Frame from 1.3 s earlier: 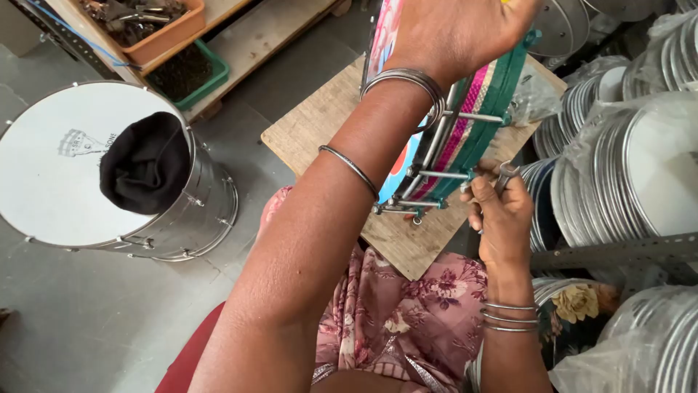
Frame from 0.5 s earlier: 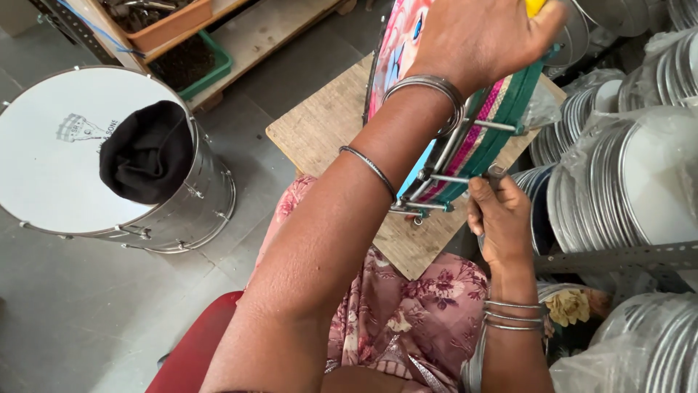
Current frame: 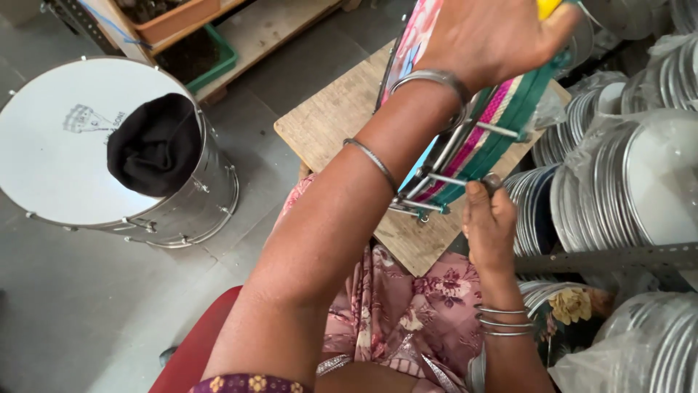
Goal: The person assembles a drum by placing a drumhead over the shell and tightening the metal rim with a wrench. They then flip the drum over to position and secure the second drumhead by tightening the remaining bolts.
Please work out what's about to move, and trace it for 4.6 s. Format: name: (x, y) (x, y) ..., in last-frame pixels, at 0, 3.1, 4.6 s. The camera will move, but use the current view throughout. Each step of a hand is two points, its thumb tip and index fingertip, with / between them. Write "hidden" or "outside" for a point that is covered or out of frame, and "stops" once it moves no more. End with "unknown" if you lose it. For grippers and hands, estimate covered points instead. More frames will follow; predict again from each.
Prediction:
green drum with lion-print head: (469, 96) (461, 120) (496, 90)
steel open-ended wrench: (485, 202) (544, 226) (533, 204)
yellow-handled screwdriver: (548, 9) (341, 138) (341, 138)
left hand: (569, 10)/(522, 18) (340, 133)/(332, 112) (523, 91)/(522, 79)
right hand: (473, 182)/(468, 198) (531, 214)/(529, 206) (569, 181)/(544, 169)

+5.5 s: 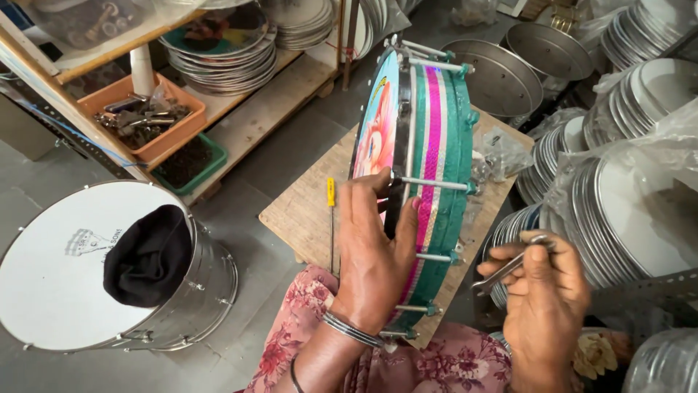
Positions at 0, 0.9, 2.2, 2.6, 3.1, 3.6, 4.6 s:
green drum with lion-print head: (412, 186) (405, 188) (386, 177) (387, 173) (397, 168) (405, 189) (393, 171)
steel open-ended wrench: (510, 265) (542, 283) (489, 316) (499, 301) (515, 256) (531, 330) (487, 331)
left hand: (412, 204)/(387, 175) (415, 196)/(425, 173) (411, 204)/(420, 172) (409, 207)/(419, 169) (410, 200)/(422, 166) (415, 189)/(426, 164) (410, 196)/(421, 158)
right hand: (532, 248)/(523, 235) (577, 280)/(611, 277) (510, 326)/(521, 330) (513, 296)/(532, 304) (528, 243)/(547, 237) (552, 322)/(570, 326) (499, 325)/(523, 332)

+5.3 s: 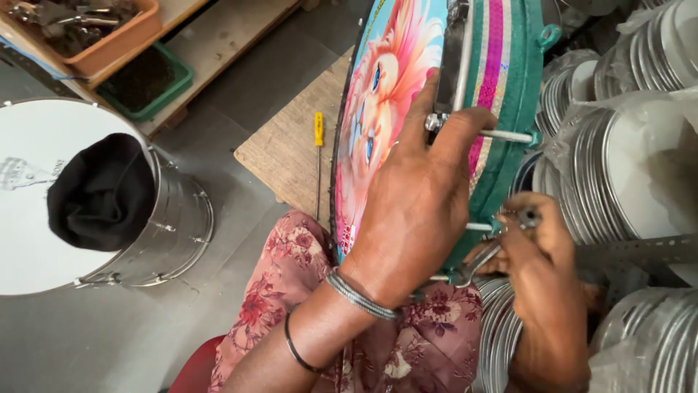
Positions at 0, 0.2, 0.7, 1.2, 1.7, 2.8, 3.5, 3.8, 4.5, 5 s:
green drum with lion-print head: (436, 120) (436, 128) (437, 139) (439, 130) (436, 120) (426, 135) (427, 138) (427, 139) (435, 143) (440, 140)
steel open-ended wrench: (493, 250) (467, 267) (461, 268) (455, 269) (450, 271) (564, 353) (502, 318) (497, 318) (510, 331) (511, 325)
left hand: (454, 161)/(481, 116) (454, 159)/(482, 112) (456, 164)/(486, 119) (417, 269)/(378, 177) (422, 261)/(379, 176) (422, 257)/(385, 183) (430, 253)/(388, 178) (431, 255)/(390, 180) (440, 271)/(400, 184) (431, 264)/(399, 179)
right hand: (504, 219)/(505, 205) (470, 219)/(463, 200) (458, 236)/(447, 230) (466, 232)/(446, 227) (448, 263)/(444, 241) (555, 391)/(508, 369) (495, 323)/(499, 291) (488, 326)/(493, 296) (527, 358)/(510, 345) (523, 349)/(527, 364)

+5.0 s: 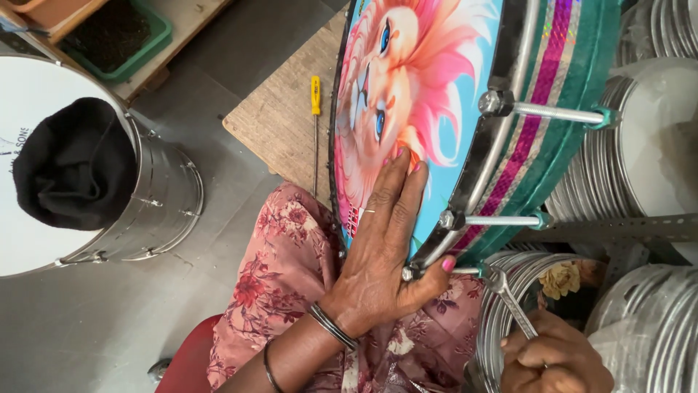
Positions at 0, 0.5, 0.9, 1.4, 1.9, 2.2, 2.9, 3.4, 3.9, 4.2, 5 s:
green drum with lion-print head: (464, 120) (466, 125) (472, 129) (483, 133) (480, 133) (469, 124) (463, 123) (457, 130) (463, 140) stops
steel open-ended wrench: (521, 319) (493, 323) (519, 322) (539, 282) hidden hidden hidden (542, 304) (578, 331) (555, 323) (533, 344)
left hand: (445, 260)/(414, 165) (439, 268)/(415, 167) (435, 273)/(412, 170) (426, 286)/(412, 181) (428, 278)/(408, 176) (428, 262)/(400, 165) (426, 252)/(395, 157) (427, 252)/(396, 159) (437, 264)/(405, 164) (444, 268)/(411, 168) (447, 267)/(412, 168)
right hand: (535, 346)/(535, 358) (478, 358)/(496, 364) (521, 360)/(526, 374) (576, 234)/(536, 249) (478, 183)/(468, 181) (432, 187)/(420, 181) (425, 212)/(410, 217) (557, 264)/(550, 260) (667, 352)/(633, 314) (611, 336)/(639, 339) outside/(553, 337)

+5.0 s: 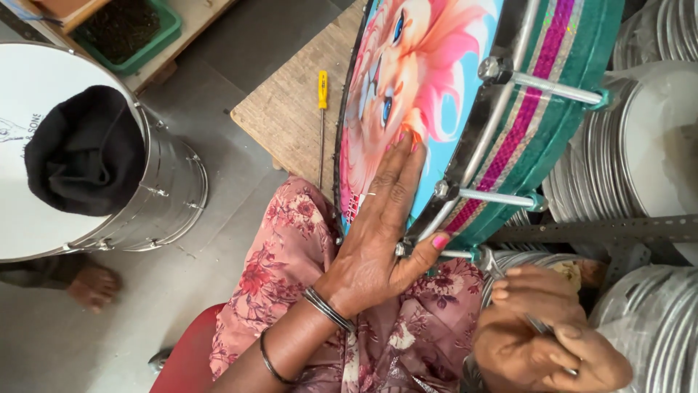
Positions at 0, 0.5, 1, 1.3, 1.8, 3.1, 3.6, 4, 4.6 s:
green drum with lion-print head: (469, 115) (474, 106) (483, 96) (482, 101) (470, 115) (469, 88) (480, 100) (467, 94) (464, 62)
steel open-ended wrench: (528, 313) (552, 280) (522, 221) (537, 230) (568, 249) (546, 232) (532, 224) (626, 269) (555, 230)
left hand: (448, 239)/(418, 143) (446, 235)/(417, 141) (447, 231)/(419, 136) (444, 231)/(415, 134) (444, 233)/(416, 135) (443, 228)/(417, 136) (445, 229)/(421, 130) (450, 204)/(422, 102) (487, 93)/(441, 6)
right hand: (556, 357)/(547, 308) (615, 289)/(605, 258) (555, 155)/(557, 147) (484, 171)/(482, 155) (655, 194)/(639, 189) (605, 199)/(584, 199) (611, 180)/(571, 182) outside/(672, 233) (603, 249)/(599, 222)

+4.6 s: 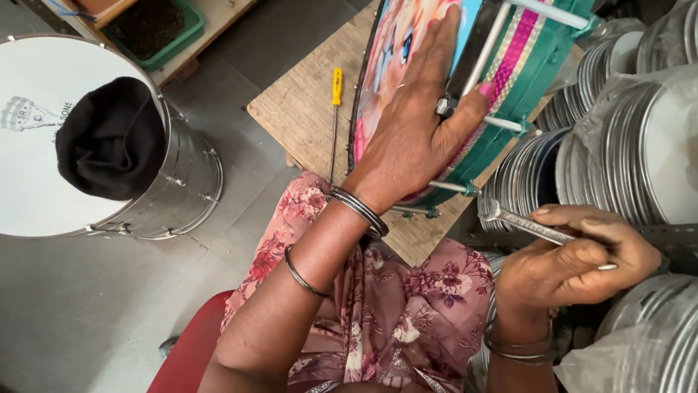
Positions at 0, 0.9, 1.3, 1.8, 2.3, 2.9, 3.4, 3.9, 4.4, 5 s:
steel open-ended wrench: (548, 234) (536, 204) (489, 186) (477, 198) (479, 194) (474, 205) (465, 220) (463, 260) (460, 257) (502, 267)
left hand: (485, 101)/(443, 17) (489, 79)/(449, 4) (490, 102)/(444, 20) (490, 115)/(448, 26) (490, 110)/(445, 25) (490, 120)/(446, 32) (481, 138)/(438, 47) (482, 135)/(438, 47) (482, 124)/(438, 39) (487, 128)/(443, 42)
right hand: (592, 252)/(592, 227) (579, 207)/(578, 188) (524, 103)/(520, 97) (485, 133)/(473, 129) (465, 188)/(466, 157) (460, 201)/(454, 196) (439, 230)/(462, 212) (439, 289)/(465, 269) (419, 288)/(442, 278) (479, 299)/(501, 256)

